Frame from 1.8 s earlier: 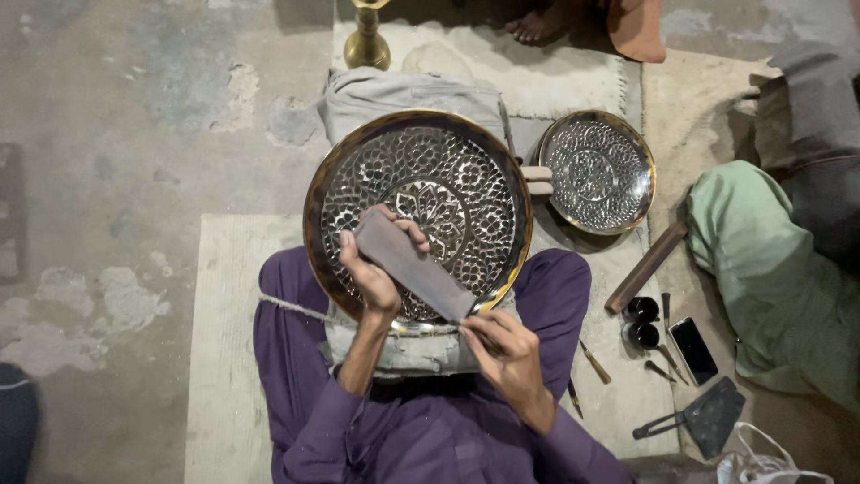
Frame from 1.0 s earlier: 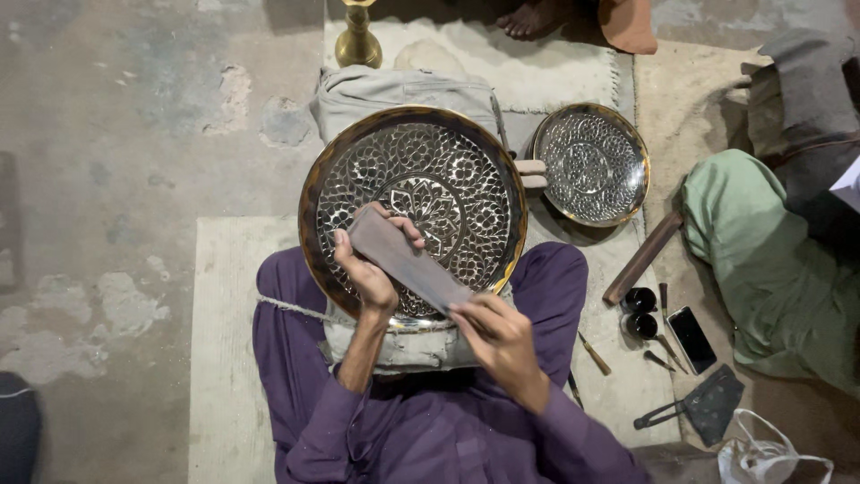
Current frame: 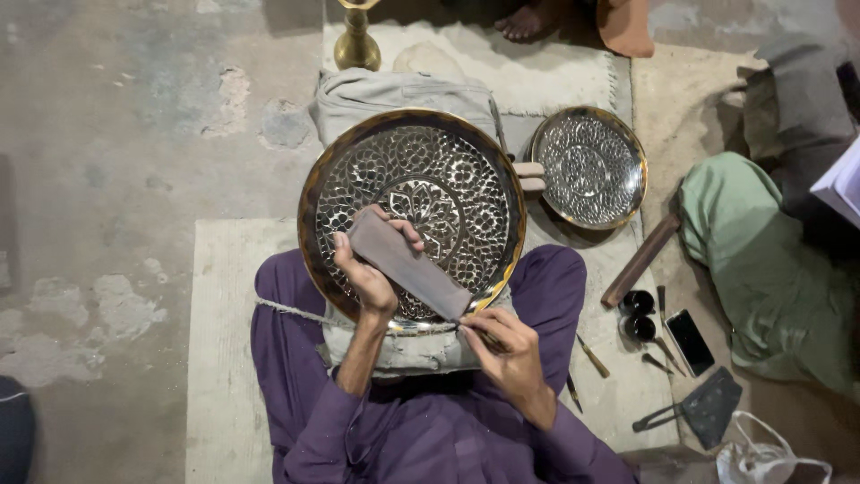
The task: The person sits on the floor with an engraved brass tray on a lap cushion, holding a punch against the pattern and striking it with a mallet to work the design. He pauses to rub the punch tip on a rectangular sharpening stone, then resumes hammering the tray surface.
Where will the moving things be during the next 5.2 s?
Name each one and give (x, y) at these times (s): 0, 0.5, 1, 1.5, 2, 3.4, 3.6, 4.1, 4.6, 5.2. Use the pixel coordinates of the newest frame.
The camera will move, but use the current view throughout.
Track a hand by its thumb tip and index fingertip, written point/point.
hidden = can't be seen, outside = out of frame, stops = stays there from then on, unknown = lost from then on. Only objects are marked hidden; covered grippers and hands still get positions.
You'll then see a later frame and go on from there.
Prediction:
small metal engraving punch: (478, 332) (477, 328) (469, 321) (452, 309) (446, 300) (442, 297) (470, 325) (475, 332) (475, 329) (480, 304)
right hand: (460, 324)/(461, 312) (457, 321)/(460, 308) (453, 318)/(454, 306) (442, 308)/(443, 296) (435, 300)/(436, 289) (434, 300)/(435, 289) (455, 318)/(455, 307) (458, 323)/(459, 311) (456, 322)/(461, 312) (468, 308)/(467, 289)

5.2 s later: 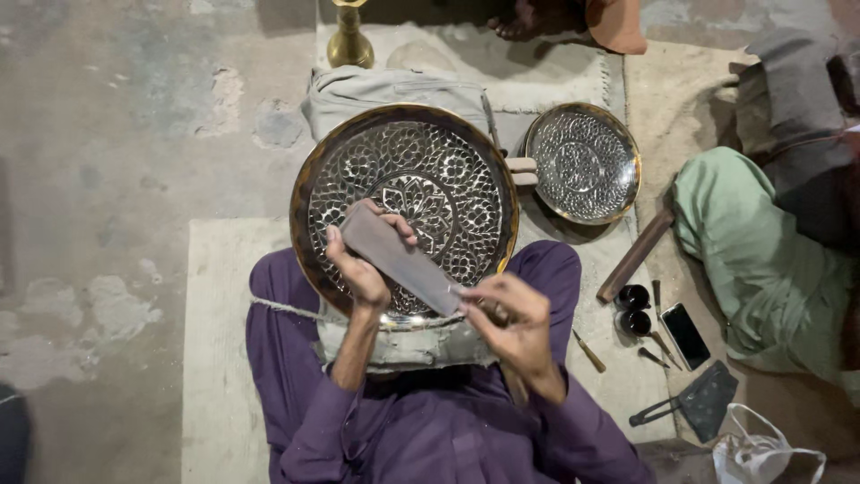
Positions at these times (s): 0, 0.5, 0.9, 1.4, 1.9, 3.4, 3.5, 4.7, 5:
small metal engraving punch: (476, 301) (470, 316) (472, 320) (471, 325) (469, 329) (439, 296) (442, 300) (455, 309) (473, 325)
right hand: (464, 305)/(462, 286) (464, 317)/(461, 303) (465, 321)/(461, 305) (459, 327)/(457, 307) (459, 331)/(457, 315) (431, 299)/(429, 285) (436, 305)/(434, 291) (441, 308)/(441, 296) (455, 316)/(452, 303)

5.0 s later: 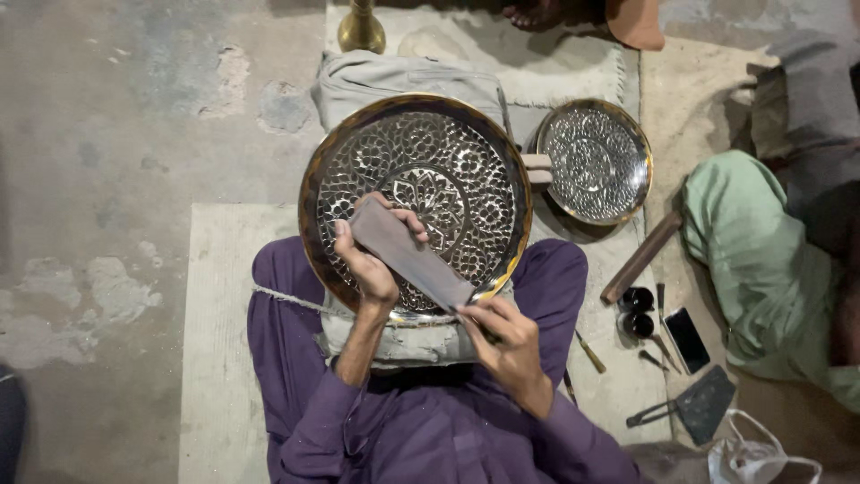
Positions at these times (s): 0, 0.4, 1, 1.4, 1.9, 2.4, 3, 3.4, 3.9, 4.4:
small metal engraving punch: (474, 320) (466, 312) (473, 320) (478, 323) (474, 316) (457, 305) (448, 292) (443, 288) (448, 292) (456, 300)
right hand: (457, 311)/(455, 297) (451, 309)/(451, 295) (455, 313)/(453, 300) (461, 316)/(461, 304) (456, 311)/(455, 296) (447, 303)/(446, 290) (439, 295)/(439, 283) (437, 293)/(437, 281) (440, 294)/(440, 282) (444, 297)/(443, 284)

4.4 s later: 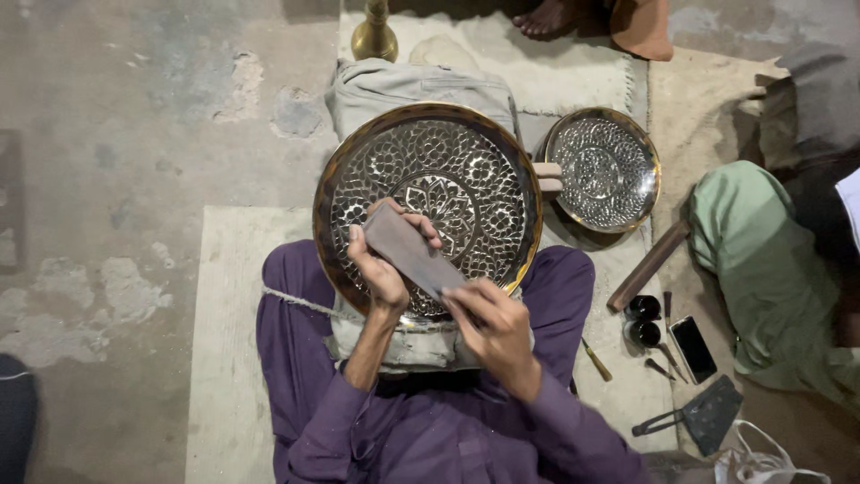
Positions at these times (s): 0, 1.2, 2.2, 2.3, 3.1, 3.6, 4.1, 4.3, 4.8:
small metal engraving punch: (462, 305) (456, 299) (441, 286) (455, 302) (443, 286) (442, 286) (449, 293) (480, 322) (471, 314)
right hand: (450, 302)/(450, 289) (444, 296)/(445, 284) (435, 291)/(434, 278) (446, 301)/(444, 289) (435, 290)/(435, 277) (433, 288)/(433, 276) (438, 293)/(438, 280) (459, 313)/(459, 300) (454, 310)/(454, 298)

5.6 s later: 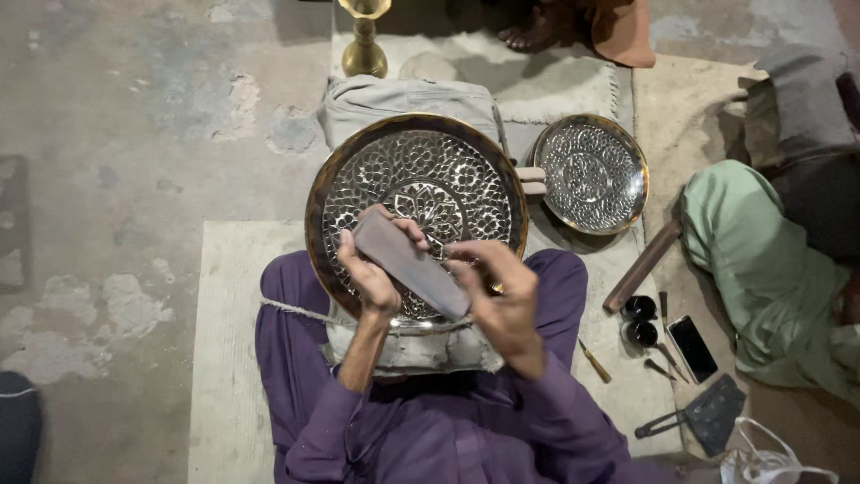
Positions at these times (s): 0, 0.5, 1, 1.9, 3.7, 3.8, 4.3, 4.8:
rectangular sharpening stone: (410, 265) (464, 308) (606, 363) (612, 393) stops
small metal engraving punch: (464, 261) (558, 341) (619, 392) (485, 357) (432, 254) (438, 253) (459, 258) (462, 268)
flat wooden mallet stick: hidden (523, 398) (523, 398) (523, 398) (523, 398) (523, 398) (527, 392) (572, 279)
left hand: (341, 230)/(390, 219) (382, 300)/(430, 259) (327, 316)/(339, 294) (449, 349)/(474, 358) (434, 279)/(427, 234) (438, 281)/(436, 238) (444, 290)/(457, 254) (441, 293)/(463, 259)
right hand: (453, 267)/(451, 247) (464, 337)/(485, 285) (585, 378)/(620, 369) (509, 365)/(506, 354) unknown

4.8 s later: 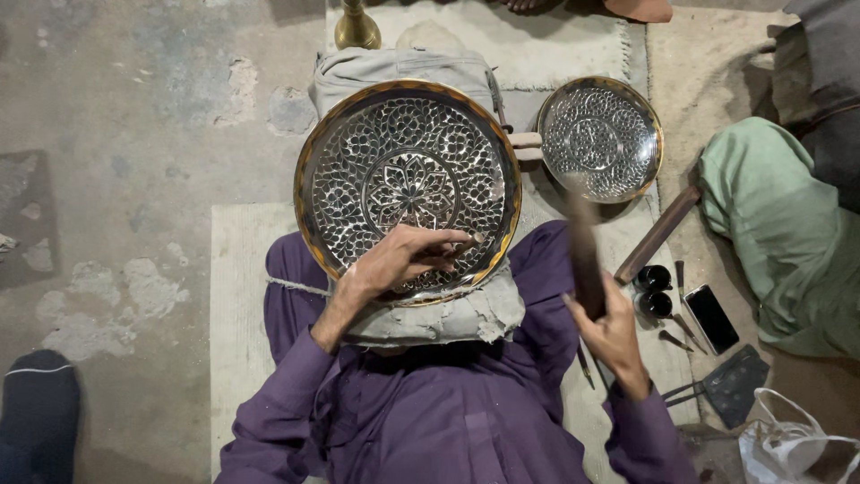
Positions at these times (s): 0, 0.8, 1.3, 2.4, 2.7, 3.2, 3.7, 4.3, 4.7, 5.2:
flat wooden mallet stick: (585, 251) (524, 242) (548, 263) (534, 235) (531, 237) (572, 248) (571, 251) (537, 240) (553, 257) (533, 251)
right hand: (565, 297)/(582, 258) (563, 268)/(555, 230) (564, 280)/(571, 238) (578, 275)/(571, 228) (584, 267)/(571, 225) (581, 268)/(585, 220) (577, 271)/(580, 225) (580, 275)/(572, 235) (572, 277)/(579, 233) (572, 286)/(571, 240)

